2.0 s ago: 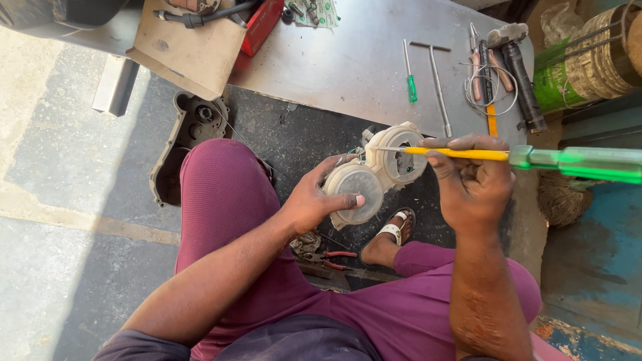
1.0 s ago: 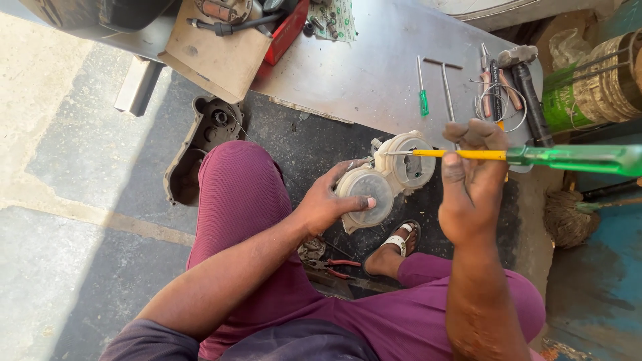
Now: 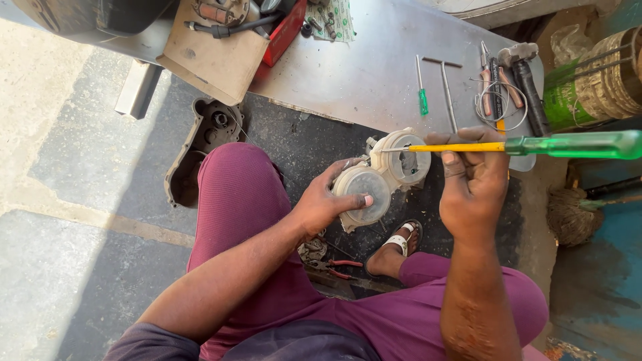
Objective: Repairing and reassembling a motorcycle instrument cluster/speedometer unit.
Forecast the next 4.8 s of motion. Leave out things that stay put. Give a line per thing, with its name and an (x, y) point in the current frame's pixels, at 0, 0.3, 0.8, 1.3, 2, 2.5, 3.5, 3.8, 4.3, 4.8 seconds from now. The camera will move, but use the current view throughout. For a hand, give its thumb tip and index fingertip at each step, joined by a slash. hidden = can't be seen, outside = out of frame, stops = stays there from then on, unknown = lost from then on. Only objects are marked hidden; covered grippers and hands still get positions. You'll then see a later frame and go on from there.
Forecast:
beige twin-dial instrument cluster: (382, 178) (383, 177) (385, 179) (384, 182) (384, 186) (383, 178) (380, 176) (366, 161) (377, 169) (378, 171)
long screwdriver with yellow shaft and green handle: (493, 147) (495, 146) (492, 149) (476, 152) (480, 163) (354, 249) (331, 238) (507, 217) (516, 177) (493, 181)
left hand: (370, 201)/(359, 163) (371, 202)/(359, 163) (368, 204)/(361, 165) (368, 205)/(359, 166) (367, 208)/(359, 171) (355, 209)/(358, 172) (350, 185)/(356, 172) (351, 183)/(341, 155) (357, 195)/(348, 159) (358, 198)/(351, 159)
right hand: (446, 150)/(465, 138) (448, 146)/(465, 134) (446, 152)/(463, 125) (460, 153)/(473, 122) (584, 199)/outside (333, 278)/(327, 224) (337, 252)/(333, 244) (494, 214)/(499, 205) (506, 183)/(568, 158) (479, 187)/(535, 147)

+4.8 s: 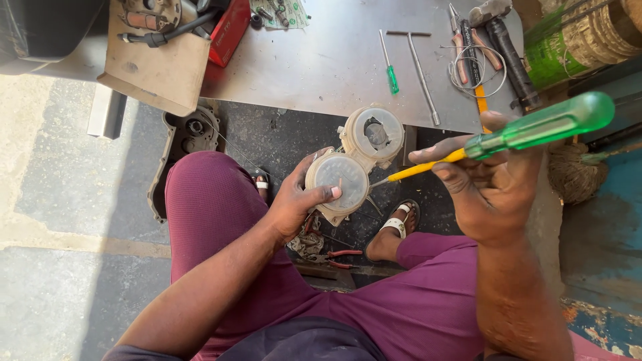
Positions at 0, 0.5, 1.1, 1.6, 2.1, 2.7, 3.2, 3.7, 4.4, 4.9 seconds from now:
beige twin-dial instrument cluster: (355, 160) (354, 159) (352, 156) (350, 154) (350, 156) (351, 157) (346, 154) (345, 152) stops
long screwdriver with yellow shaft and green handle: (457, 155) (433, 158) (437, 164) (431, 165) (436, 169) (452, 180) (448, 179) (450, 177) (458, 178) (448, 182)
left hand: (336, 192)/(328, 152) (337, 192)/(326, 152) (335, 189)/(325, 150) (334, 189)/(322, 150) (333, 189)/(323, 151) (337, 191)/(323, 151) (333, 188)/(318, 149) (332, 186)/(315, 148) stops
right hand: (444, 163)/(494, 112) (407, 172)/(434, 131) (411, 179)/(414, 164) (408, 180)/(408, 161) (403, 175)/(416, 161) (499, 181)/(576, 98) (511, 185)/(524, 159) (516, 181)/(541, 146) (546, 188)/(571, 128) (526, 195)/(558, 143)

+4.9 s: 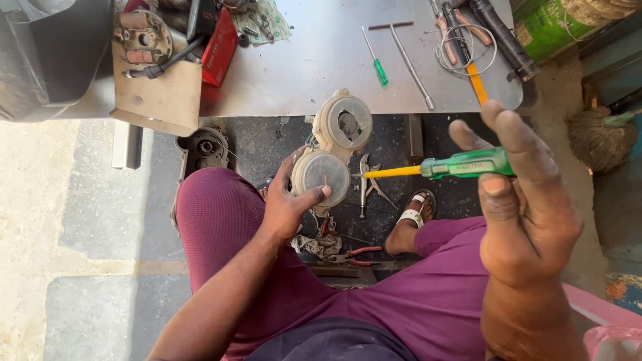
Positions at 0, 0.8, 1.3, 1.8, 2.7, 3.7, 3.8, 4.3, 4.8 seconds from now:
long screwdriver with yellow shaft and green handle: (414, 170) (485, 206) (443, 207) (450, 197) (442, 198) (443, 192) (440, 196) (438, 179) (446, 192)
left hand: (327, 191)/(305, 150) (329, 196)/(305, 148) (331, 200)/(306, 153) (333, 206)/(312, 151) stops
right hand: (491, 174)/(513, 119) (515, 237)/(527, 206) (471, 231)/(476, 203) (492, 218)/(480, 192) (451, 231)/(468, 185) (471, 220)/(474, 174) (451, 233)/(458, 188) (458, 211)/(472, 170) (469, 219)/(488, 175)

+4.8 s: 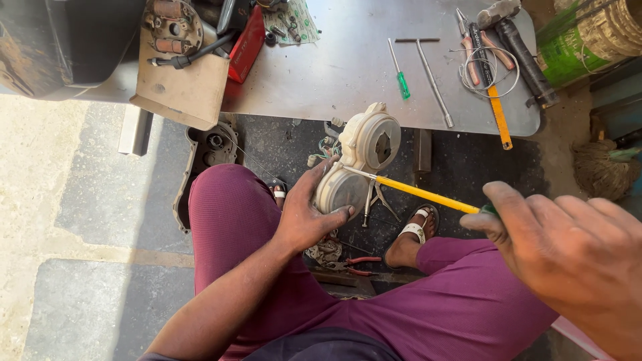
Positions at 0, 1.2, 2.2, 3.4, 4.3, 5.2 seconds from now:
beige twin-dial instrument cluster: (356, 164) (350, 158) (343, 149) (328, 138) (354, 143) (360, 155)
long screwdriver with yellow shaft and green handle: (465, 208) (452, 200) (435, 178) (409, 156) (505, 172) (479, 170)
left hand: (348, 213)/(330, 156) (344, 208)/(326, 149) (340, 196)/(319, 143) (336, 185)/(303, 137) (345, 184)/(326, 138) (354, 198)/(337, 144)
right hand: (487, 236)/(509, 195) (470, 223)/(481, 192) (470, 209)/(472, 176) (433, 174)/(419, 153) (538, 200)/(527, 175) (503, 201)/(502, 173)

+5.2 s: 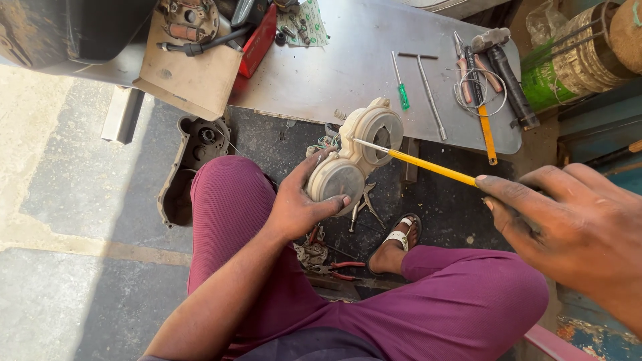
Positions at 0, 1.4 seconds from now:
right hand: (486, 209)/(487, 183) (497, 193)/(491, 171)

